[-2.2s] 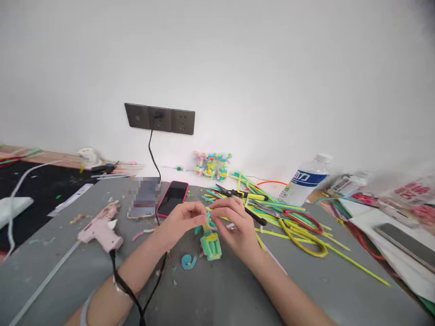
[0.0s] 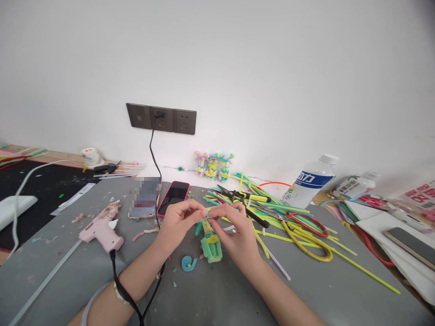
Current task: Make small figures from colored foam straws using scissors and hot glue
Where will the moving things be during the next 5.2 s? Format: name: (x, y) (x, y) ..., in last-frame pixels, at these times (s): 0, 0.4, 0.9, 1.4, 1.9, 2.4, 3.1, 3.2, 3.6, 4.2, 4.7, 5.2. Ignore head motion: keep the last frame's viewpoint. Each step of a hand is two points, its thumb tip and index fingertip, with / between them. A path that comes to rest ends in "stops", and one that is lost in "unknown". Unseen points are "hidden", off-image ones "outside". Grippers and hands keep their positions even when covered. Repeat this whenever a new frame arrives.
small teal pipe cleaner piece: (207, 216) (209, 214) (229, 238) stops
small teal pipe cleaner piece: hidden hidden (250, 253) (246, 248) (214, 219) (213, 219) (215, 226) (216, 228) (216, 224) (214, 226) (217, 230) (214, 222)
left hand: (207, 209)/(206, 217) (208, 210)/(208, 213) (195, 195)/(202, 203) (202, 203)/(204, 206) (213, 221)/(213, 218) (211, 218)/(210, 220) (214, 227)/(214, 230) (214, 229)/(215, 234) (217, 224)/(213, 224) (214, 221)/(210, 228) (219, 228)/(214, 238) (212, 218)/(213, 221)
right hand: (211, 216)/(210, 221) (215, 213)/(214, 220) (229, 234)/(233, 240) (255, 250)/(253, 254) (223, 217)/(216, 221) (218, 216)/(215, 222) (216, 224)/(217, 228) (216, 227)/(217, 231) (219, 223)/(223, 228) (216, 225)/(217, 230) (218, 229)/(221, 232) (215, 222)/(220, 229)

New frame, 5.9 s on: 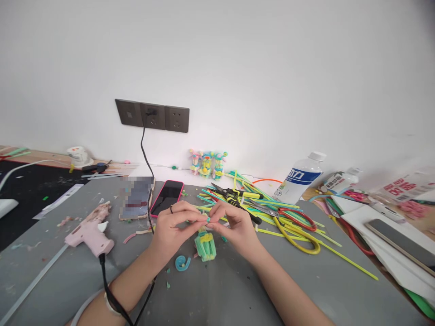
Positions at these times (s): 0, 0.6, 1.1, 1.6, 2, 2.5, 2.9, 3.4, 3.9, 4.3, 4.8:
small teal pipe cleaner piece: (208, 220) (208, 222) (207, 221) (210, 219) (230, 238) stops
black and yellow cutters: (234, 196) (234, 196) (234, 196) (234, 196) (234, 196) (234, 196) (234, 196) (235, 197) (243, 192) (309, 175) (290, 180)
left hand: (204, 219)/(208, 222) (203, 220)/(208, 223) (201, 216)/(202, 221) (207, 221)/(208, 216) (195, 207)/(200, 209) (193, 203)/(200, 210) (188, 198)/(197, 203) (189, 201)/(194, 195) (191, 202)/(194, 196) (199, 206)/(202, 195) (200, 203)/(202, 192)
right hand: (206, 224)/(212, 227) (204, 226)/(214, 228) (207, 223)/(212, 222) (215, 218)/(216, 221) (233, 240)/(240, 242) (232, 242)/(234, 242) (244, 194)/(241, 197) (237, 206)/(240, 198) (246, 195)/(247, 198) (294, 185)/(277, 180) (286, 186)/(284, 206)

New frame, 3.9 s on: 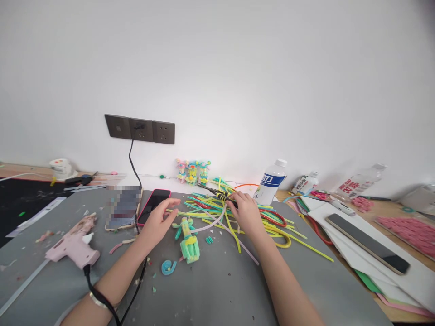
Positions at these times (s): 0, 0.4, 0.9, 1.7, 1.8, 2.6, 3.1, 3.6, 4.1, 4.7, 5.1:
black and yellow cutters: (223, 197) (269, 179) (252, 184) (245, 184) (238, 185) (216, 215) (214, 218) (215, 209) (213, 209) (213, 209) (212, 214)
left hand: (177, 209)/(181, 203) (184, 212)/(188, 202) (186, 210)/(189, 199) (186, 202)/(188, 203) (186, 204)/(188, 206) (186, 203)/(187, 201) (188, 203)/(189, 202) (186, 200)/(191, 195) (190, 202)/(191, 202) (188, 201)/(190, 203) (187, 200)/(189, 203)
right hand: (227, 200)/(228, 203) (262, 188)/(251, 185) (254, 189)/(254, 206) (256, 192)/(248, 203) (251, 193)/(242, 206) (231, 214)/(230, 232) (226, 218)/(224, 238) (227, 208)/(230, 224) (225, 210)/(227, 227) (226, 208)/(228, 224) (227, 214)/(232, 233)

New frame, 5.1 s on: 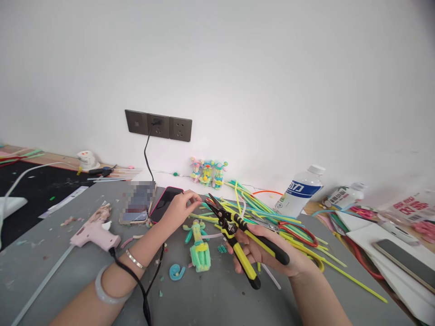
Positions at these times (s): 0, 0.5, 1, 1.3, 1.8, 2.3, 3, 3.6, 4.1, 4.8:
black and yellow cutters: (230, 224) (224, 228) (221, 228) (221, 228) (221, 229) (220, 230) (221, 232) (226, 229) (270, 201) (256, 197)
left hand: (199, 201)/(201, 204) (200, 200)/(201, 206) (200, 201)/(201, 206) (200, 200)/(201, 205) (200, 201)/(202, 206) (197, 196)/(197, 203) (201, 203)/(201, 208) (197, 198)/(197, 203) (216, 228)/(214, 231) (200, 203)/(199, 213)
right hand: (246, 224)/(250, 246) (232, 228)/(227, 247) (226, 233)/(224, 244) (227, 234)/(224, 244) (225, 237)/(223, 244) (224, 236)/(221, 238) (224, 238)/(221, 240) (229, 235)/(224, 237) (288, 207)/(274, 212) (253, 213)/(265, 210)

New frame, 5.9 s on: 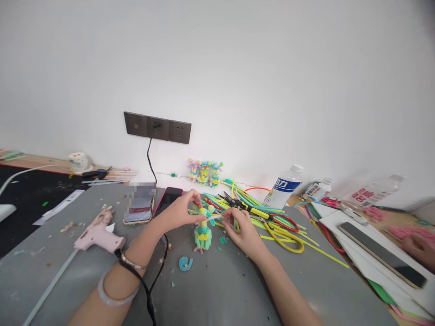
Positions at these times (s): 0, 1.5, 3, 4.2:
green and yellow pipe cleaner figure: (203, 230) (199, 214) hidden (203, 201)
pink hot glue gun: (99, 235) (97, 236) (218, 194) (244, 211)
right hand: (224, 220)/(221, 221) (93, 256)/(110, 227) (219, 197)/(198, 198) (247, 211)/(231, 217)

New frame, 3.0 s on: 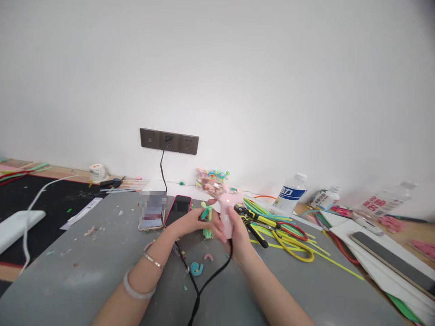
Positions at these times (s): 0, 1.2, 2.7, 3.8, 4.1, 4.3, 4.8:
pink hot glue gun: (226, 201) (251, 213) (249, 217) (252, 216) (249, 217) stops
right hand: (227, 203)/(208, 204) (254, 218)/(239, 223) (249, 222)/(239, 231) (250, 221)/(240, 230) (246, 223)/(240, 236) (245, 224)/(245, 242) (244, 224)/(240, 237)

